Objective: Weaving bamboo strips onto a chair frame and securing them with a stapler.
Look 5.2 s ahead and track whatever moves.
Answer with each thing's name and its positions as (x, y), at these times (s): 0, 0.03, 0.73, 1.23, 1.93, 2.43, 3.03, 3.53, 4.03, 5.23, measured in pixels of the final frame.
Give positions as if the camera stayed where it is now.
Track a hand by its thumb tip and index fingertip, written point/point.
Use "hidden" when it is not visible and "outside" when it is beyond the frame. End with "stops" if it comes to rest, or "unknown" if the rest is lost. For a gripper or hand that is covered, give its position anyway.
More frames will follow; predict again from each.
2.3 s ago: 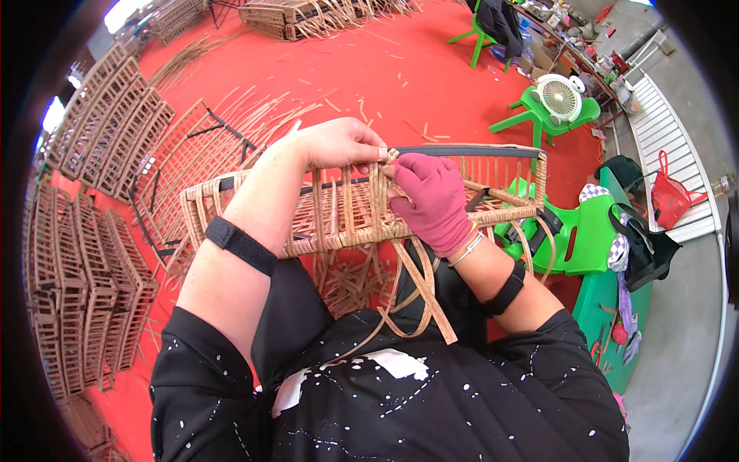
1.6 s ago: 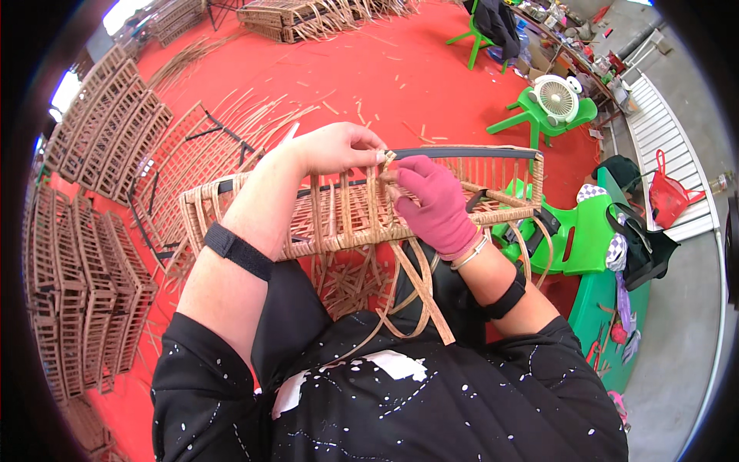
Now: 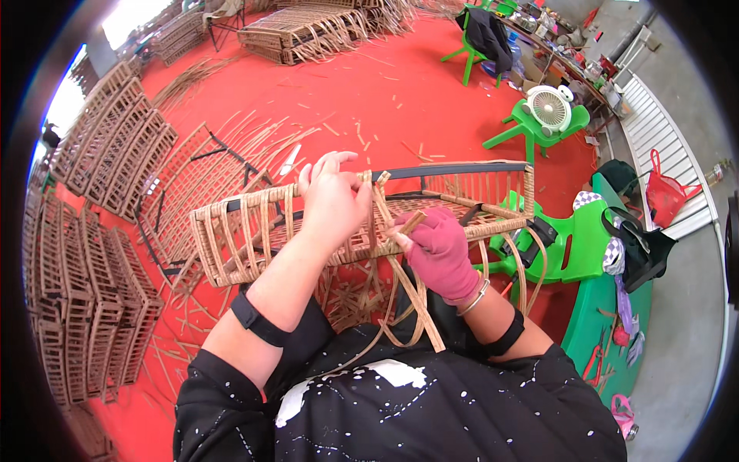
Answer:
short bamboo strip: (390, 219) (391, 219) (376, 155) (376, 160) (381, 185) (379, 182) (393, 166) (381, 171) (387, 183) (385, 179)
left hand: (366, 188)/(358, 194) (365, 188)/(357, 195) (370, 188)/(366, 154) (378, 179)/(372, 169) (383, 178)/(384, 187) (384, 174)/(381, 184) (376, 166)/(366, 179) (382, 177)/(377, 170) (386, 180)/(384, 181) (383, 189)/(382, 171)
right hand: (398, 236)/(395, 232) (399, 237)/(396, 232) (373, 134)/(382, 133) (380, 143)/(384, 138) (385, 224)/(385, 189) (386, 201)/(387, 193) (401, 161)/(407, 160) (377, 163)/(382, 160) (401, 151)/(411, 154) (393, 174)/(388, 191)

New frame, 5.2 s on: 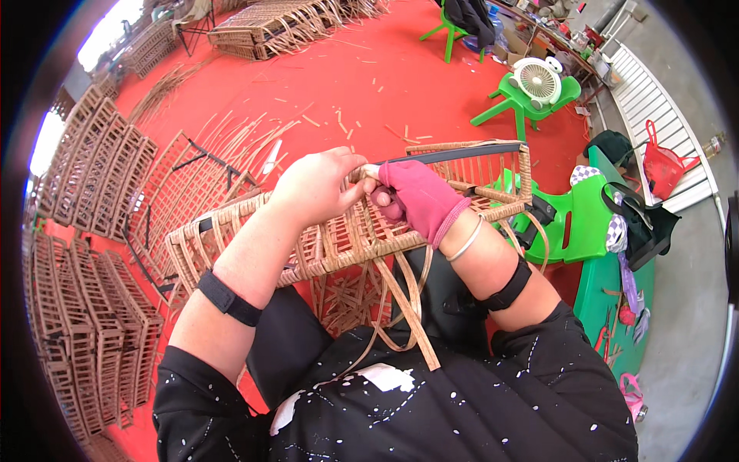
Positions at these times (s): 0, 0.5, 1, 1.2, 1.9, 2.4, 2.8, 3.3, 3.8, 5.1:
woven chair frame: (352, 219) (362, 215) (399, 209) (399, 208) (369, 211) (366, 217) (342, 222) (343, 221) (344, 220) (397, 208)
black pneumatic stapler: (533, 217) (533, 217) (533, 217) (531, 210) (542, 216) (552, 187) (329, 229) (341, 220) (361, 214) (537, 239)
short bamboo strip: (364, 173) (359, 175) (344, 170) (336, 172) (353, 174) (366, 174) hidden hidden hidden hidden
left hand: (362, 185)/(361, 165) (366, 166)/(356, 167) (353, 156)/(335, 174) (345, 158)/(329, 176) (362, 157)/(346, 175) (369, 154)/(359, 173) (374, 154)/(364, 171) (375, 154)/(363, 171) (376, 154)/(364, 170) (326, 139)/(330, 163)
right hand: (372, 168)/(368, 187) (501, 157)/(480, 165) (558, 211)/(553, 220) (531, 220)/(530, 232) (535, 225)/(536, 230) (583, 206)/(585, 180) (449, 247)/(455, 233) (447, 240)/(450, 222) (445, 239)/(446, 221) (531, 235)/(530, 239)

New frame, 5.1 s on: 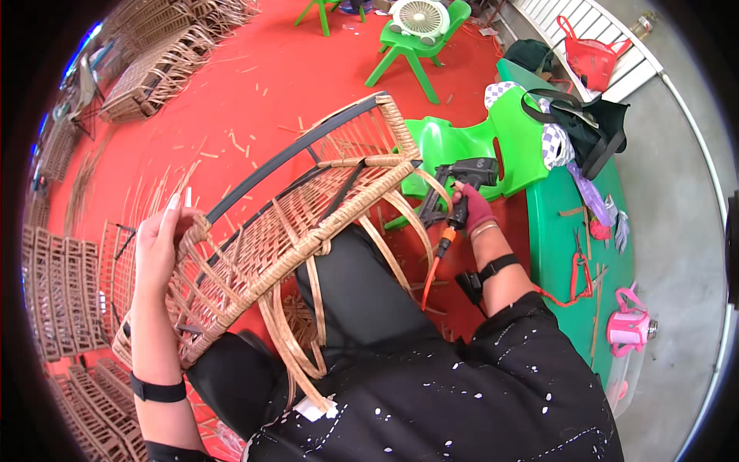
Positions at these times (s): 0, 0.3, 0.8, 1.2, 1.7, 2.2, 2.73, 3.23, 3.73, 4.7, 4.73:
woven chair frame: (275, 229) (285, 223) (274, 241) (262, 242) (234, 262) (228, 265) (222, 265) (224, 267) (231, 260) (242, 254) (238, 254)
black pneumatic stapler: (458, 187) (461, 165) (447, 159) stops
red-handled scissors: (580, 268) (580, 268) (578, 271) (577, 274) (597, 256) (332, 178) (227, 214) (225, 211) (230, 208) (575, 237) (574, 235)
left hand: (175, 203)/(195, 218) (172, 198)/(191, 214) (177, 202)/(198, 211) (182, 195)/(201, 193) (195, 199)/(217, 201) (191, 198)/(212, 203) (188, 204)/(213, 206) (189, 202)/(213, 206) (179, 193)/(199, 197) (179, 201)/(181, 234) (177, 204)/(179, 238)
right hand: (458, 180)/(459, 186) (466, 157)/(462, 159) (515, 172)/(519, 164) (567, 266)/(584, 271) (588, 256)/(605, 250) (383, 163)/(388, 135) (297, 183)/(296, 158) (290, 178)/(282, 152) (300, 170)/(293, 152) (564, 243)/(576, 240) (564, 240)/(576, 239)

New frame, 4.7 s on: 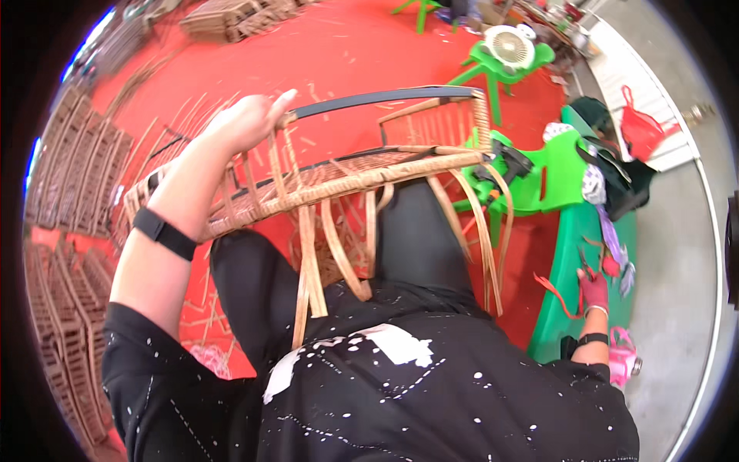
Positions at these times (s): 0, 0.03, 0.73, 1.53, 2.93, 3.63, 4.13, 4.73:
woven chair frame: (323, 167) (321, 166) (307, 175) (306, 173) (295, 178) (297, 177) stops
red-handled scissors: (588, 270) (587, 268) (587, 253) stops
long bamboo strip: (311, 263) (311, 263) (357, 259) (354, 265) (381, 250) (310, 116) (306, 121) (316, 148)
left hand: (292, 96)/(270, 130) (289, 98)/(267, 132) (310, 106)/(291, 138) (307, 106)/(288, 138) (308, 106)/(290, 137) (295, 104)/(285, 135) (301, 117)/(292, 120) (312, 127)/(304, 126)
right hand: (577, 273)/(587, 276) (578, 271)/(587, 275) (348, 217)/(343, 210) (340, 228)/(328, 213) (339, 218)/(330, 208) (296, 104)/(311, 106) (303, 113)/(313, 118) (341, 126)/(339, 126)

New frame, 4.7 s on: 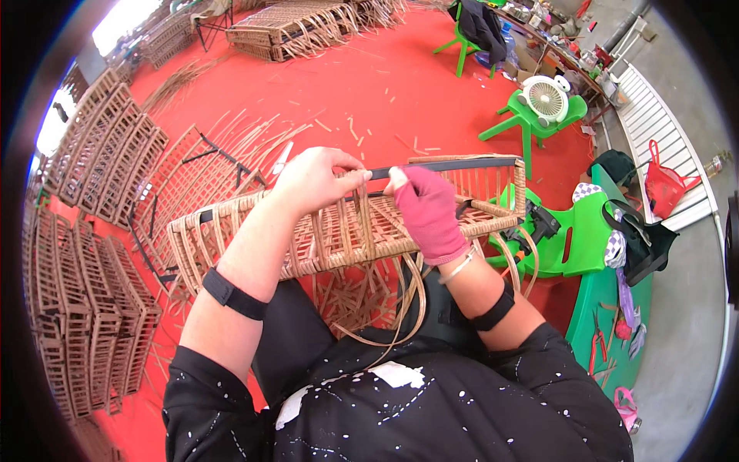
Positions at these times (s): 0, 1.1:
left hand: (365, 178)/(355, 174) (359, 210)/(350, 209)
right hand: (394, 182)/(391, 180) (369, 188)/(365, 188)

